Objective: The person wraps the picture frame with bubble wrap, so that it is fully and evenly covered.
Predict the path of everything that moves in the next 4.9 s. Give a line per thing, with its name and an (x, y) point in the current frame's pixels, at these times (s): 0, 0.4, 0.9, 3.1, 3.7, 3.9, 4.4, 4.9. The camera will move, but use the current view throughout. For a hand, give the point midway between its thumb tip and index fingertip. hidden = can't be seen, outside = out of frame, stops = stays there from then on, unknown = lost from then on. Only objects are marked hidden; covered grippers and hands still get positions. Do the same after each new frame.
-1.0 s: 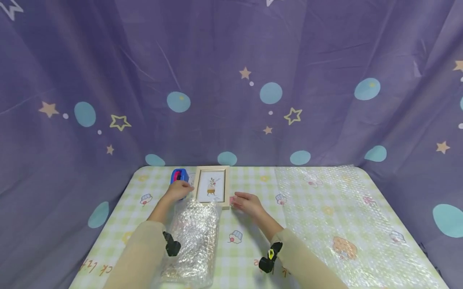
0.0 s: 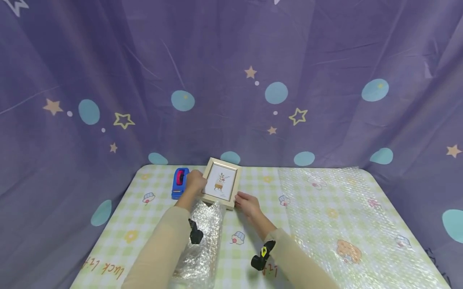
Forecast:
wooden picture frame: (221, 182) (227, 183) (245, 186) hidden (307, 206) (302, 207) (293, 210) (289, 209)
clear bubble wrap sheet: (349, 223) (349, 223) (349, 223) (332, 223) (311, 222) (305, 221) (296, 221) (293, 219)
left hand: (197, 183) (204, 182) (224, 184) (281, 219) (261, 221) (257, 222) (251, 225) (248, 226)
right hand: (231, 195) (240, 193) (259, 200) unknown

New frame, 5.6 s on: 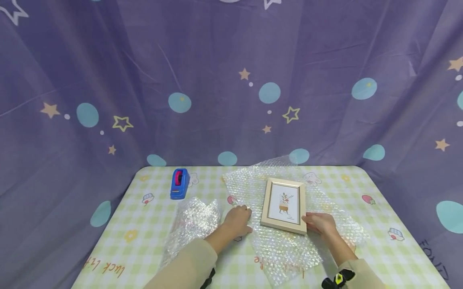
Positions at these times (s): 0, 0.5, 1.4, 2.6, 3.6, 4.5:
left hand: (245, 224) (245, 223) (244, 224) (245, 223) (246, 235) (256, 228)
right hand: (300, 217) (298, 215) (300, 214) (298, 215) (304, 236) (296, 258)

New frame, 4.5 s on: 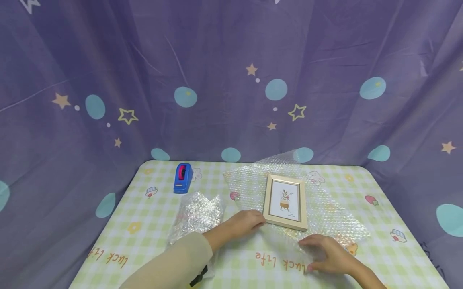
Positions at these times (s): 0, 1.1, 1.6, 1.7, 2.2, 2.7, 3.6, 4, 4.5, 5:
left hand: (258, 225) (251, 224) (255, 224) (256, 225) (255, 224) (255, 213) (248, 174) (251, 175) (261, 182) (267, 183)
right hand: (297, 256) (302, 228) (302, 229) (302, 229) (288, 226) (286, 229) stops

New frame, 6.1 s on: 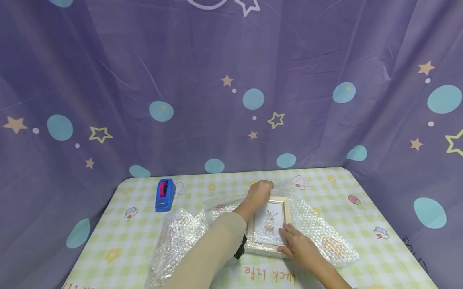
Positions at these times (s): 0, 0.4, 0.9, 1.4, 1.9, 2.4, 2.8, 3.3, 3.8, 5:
clear bubble wrap sheet: (272, 222) (272, 222) (272, 223) (271, 224) (272, 223) (275, 220) (277, 216) stops
left hand: (265, 190) (260, 189) (253, 205) (251, 211) (250, 214) (255, 214) (232, 196) (211, 197) unknown
right hand: (273, 239) (274, 240) (274, 239) (275, 237) (269, 235) (273, 232) (276, 228) stops

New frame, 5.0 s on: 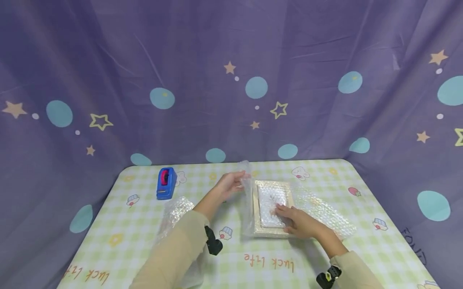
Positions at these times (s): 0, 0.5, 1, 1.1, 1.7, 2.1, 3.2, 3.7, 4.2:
left hand: (242, 173) (267, 185) (271, 201) (270, 201) (268, 201) (263, 209) (266, 216) stops
right hand: (275, 219) (274, 220) (274, 222) (275, 221) (276, 217) (276, 216) (280, 215) (324, 212) unknown

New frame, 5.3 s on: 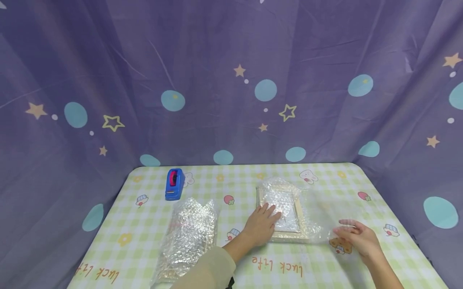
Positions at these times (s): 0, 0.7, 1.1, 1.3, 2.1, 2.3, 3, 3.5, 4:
clear bubble wrap sheet: (293, 211) (283, 210) stops
right hand: (328, 226) (305, 215) (296, 217) (290, 218) (277, 227) (275, 228) (273, 232) (282, 219) (279, 222)

